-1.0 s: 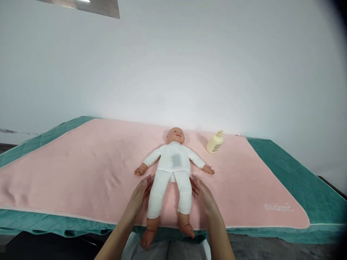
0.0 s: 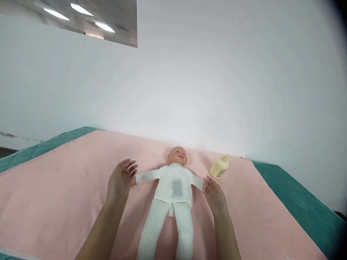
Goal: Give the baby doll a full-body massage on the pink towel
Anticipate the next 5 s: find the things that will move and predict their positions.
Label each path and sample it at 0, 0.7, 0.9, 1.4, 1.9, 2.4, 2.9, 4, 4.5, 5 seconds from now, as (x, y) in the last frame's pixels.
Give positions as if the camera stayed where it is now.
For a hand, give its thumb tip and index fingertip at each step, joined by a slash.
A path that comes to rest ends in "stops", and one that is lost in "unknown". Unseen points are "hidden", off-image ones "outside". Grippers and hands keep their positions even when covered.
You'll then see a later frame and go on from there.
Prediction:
left hand: (129, 164)/(129, 161) (177, 147)/(175, 146) (177, 146)/(177, 147) (177, 149)/(174, 148) (176, 151)/(173, 148) (175, 149)/(174, 148) (174, 149)/(173, 148) (176, 150)/(174, 148) stops
right hand: (210, 181)/(208, 177) (185, 149)/(179, 151) (184, 148)/(180, 150) (181, 150)/(183, 149) stops

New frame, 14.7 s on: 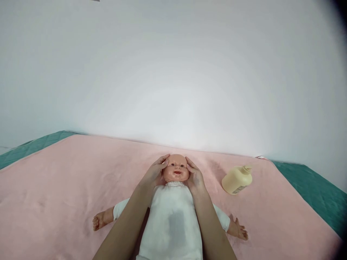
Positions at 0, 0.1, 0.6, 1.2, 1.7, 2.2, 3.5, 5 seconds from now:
left hand: (170, 161)/(170, 155) (170, 161)/(170, 155) (170, 159)/(171, 156) (170, 158)/(166, 153) (177, 178)/(166, 159) (179, 180)/(170, 157) (174, 178)/(168, 158) (179, 180)/(169, 157)
right hand: (185, 164)/(185, 158) (185, 164)/(185, 158) (186, 164)/(186, 159) (188, 161)/(188, 157) (182, 183)/(190, 163) (181, 181)/(190, 161) (183, 178)/(189, 161) (179, 180)/(188, 162)

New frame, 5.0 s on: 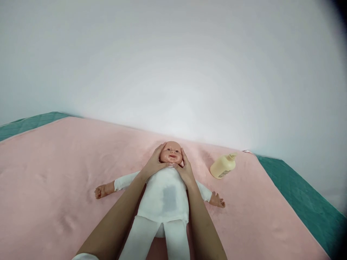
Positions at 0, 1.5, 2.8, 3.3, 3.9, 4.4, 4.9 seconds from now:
left hand: (173, 162)/(165, 143) (172, 162)/(163, 143) (167, 158)/(163, 144) (167, 157)/(163, 144) (173, 162)/(164, 144) (170, 160)/(163, 144) (167, 157)/(165, 145)
right hand: (172, 163)/(182, 149) (175, 162)/(181, 149) (180, 160)/(182, 149) (180, 159)/(182, 149) (174, 161)/(182, 149) (177, 160)/(182, 149) (181, 159)/(182, 149)

